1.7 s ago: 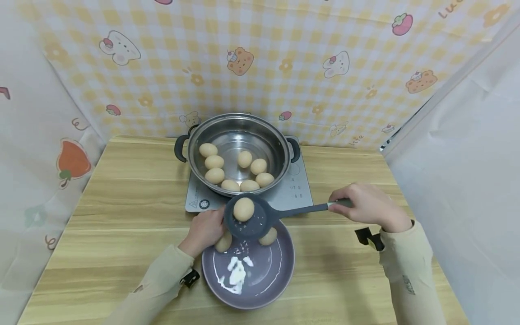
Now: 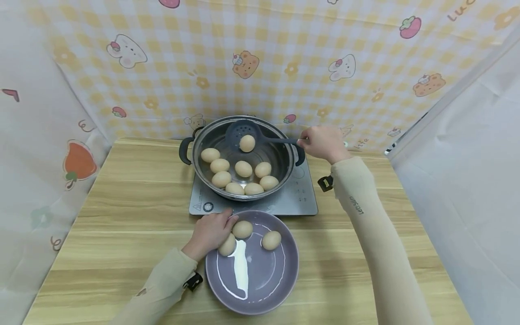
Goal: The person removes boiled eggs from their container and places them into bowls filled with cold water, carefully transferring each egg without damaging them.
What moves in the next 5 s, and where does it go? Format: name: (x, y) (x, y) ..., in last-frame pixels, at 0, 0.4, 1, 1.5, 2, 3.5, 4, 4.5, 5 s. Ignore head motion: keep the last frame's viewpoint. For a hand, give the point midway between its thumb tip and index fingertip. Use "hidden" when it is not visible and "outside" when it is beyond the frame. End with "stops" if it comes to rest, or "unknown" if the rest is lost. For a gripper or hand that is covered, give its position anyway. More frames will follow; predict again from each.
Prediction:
gray slotted spoon: (265, 140) (260, 139) (259, 136) (256, 130) (258, 119) (289, 232) (295, 246) (283, 260) (281, 264)
light brown egg: (247, 144) (229, 144) (232, 146) (239, 158) stops
light brown egg: (271, 240) (271, 240) (271, 240) (271, 240) (271, 240) (277, 250) (277, 277) (261, 293) (256, 295)
right hand: (298, 143) (290, 140) (290, 137) (287, 130) (297, 126) (337, 225) (343, 238) (329, 249) (325, 253)

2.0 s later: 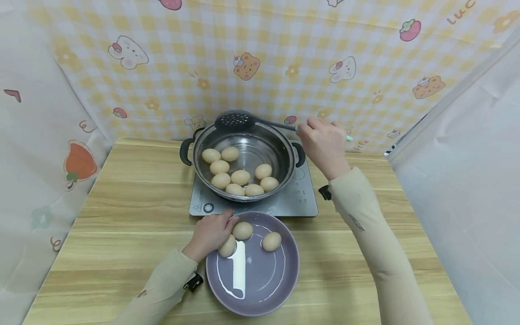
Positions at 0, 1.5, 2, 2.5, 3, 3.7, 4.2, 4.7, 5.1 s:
gray slotted spoon: (258, 120) (289, 233) (295, 247) (283, 262) (281, 265) (271, 267) (267, 260) (276, 243) (280, 224)
light brown egg: (271, 241) (277, 251) (277, 278) (262, 294) (257, 296) (233, 288) (225, 275) (235, 249) (240, 225)
right hand: (298, 128) (338, 226) (343, 239) (329, 250) (325, 254) (317, 253) (315, 249) (326, 239) (331, 224)

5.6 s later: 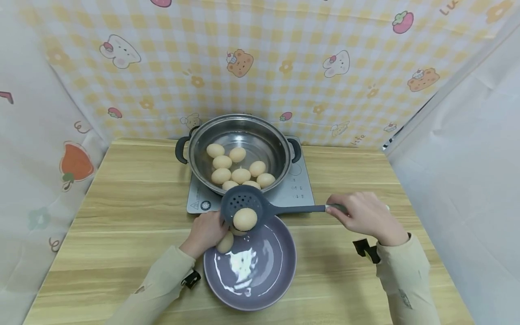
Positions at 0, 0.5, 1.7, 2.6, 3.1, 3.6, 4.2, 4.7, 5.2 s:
gray slotted spoon: (275, 210) (277, 193) (286, 157) (293, 147) (293, 146) (295, 183) (287, 249) (275, 256) (264, 252)
light brown egg: (245, 219) (262, 190) (265, 143) (239, 151) stops
right hand: (326, 211) (325, 197) (326, 160) (330, 152) (332, 152) (347, 192) (338, 255) (319, 255) (304, 249)

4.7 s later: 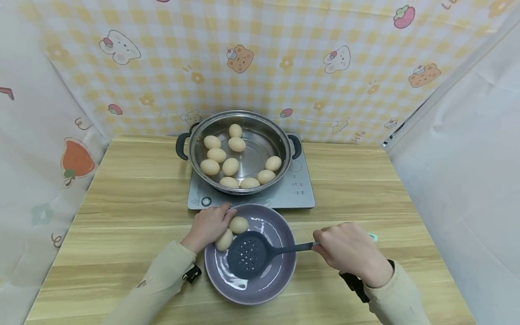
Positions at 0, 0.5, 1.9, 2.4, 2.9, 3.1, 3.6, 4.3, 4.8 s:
gray slotted spoon: (275, 251) (264, 248) (268, 247) (272, 234) (275, 224) (279, 221) (288, 207) (289, 168) (289, 144)
light brown egg: (223, 239) (222, 243) (226, 259) (229, 241) (232, 224) (236, 221) (247, 200) (249, 157) (253, 135)
right hand: (319, 250) (304, 244) (313, 244) (321, 232) (325, 225) (329, 223) (339, 212) (334, 171) (326, 147)

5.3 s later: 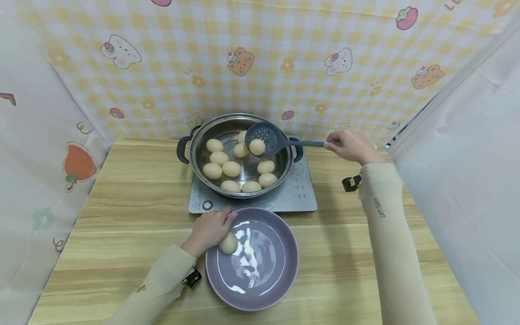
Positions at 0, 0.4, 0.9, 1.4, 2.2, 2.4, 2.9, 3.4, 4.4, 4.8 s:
gray slotted spoon: (288, 143) (288, 139) (287, 132) (291, 135) (295, 239) (291, 251) (284, 257) (268, 246) (269, 243) (275, 239)
light brown egg: (257, 147) (267, 148) (242, 167) stops
right hand: (323, 145) (322, 143) (323, 137) (331, 145) (350, 247) (346, 257) (331, 260) (310, 247) (309, 238) (320, 236)

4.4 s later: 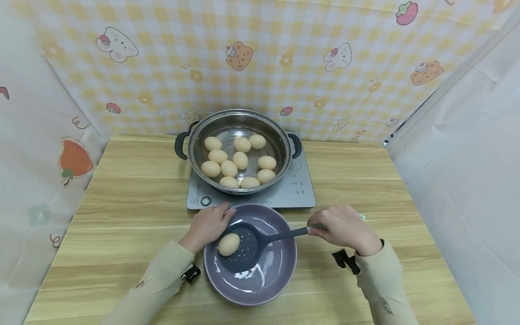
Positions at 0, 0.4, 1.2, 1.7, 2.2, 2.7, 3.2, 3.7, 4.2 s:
gray slotted spoon: (267, 239) (273, 235) (292, 205) (292, 160) (282, 139) (269, 133) (264, 130) (275, 128) (335, 155)
light brown egg: (229, 245) (236, 241) (259, 209) (261, 160) (250, 137) (242, 134) (237, 151) stops
right hand: (308, 234) (319, 232) (344, 207) (339, 165) (317, 146) (302, 142) (299, 140) (311, 150) (354, 190)

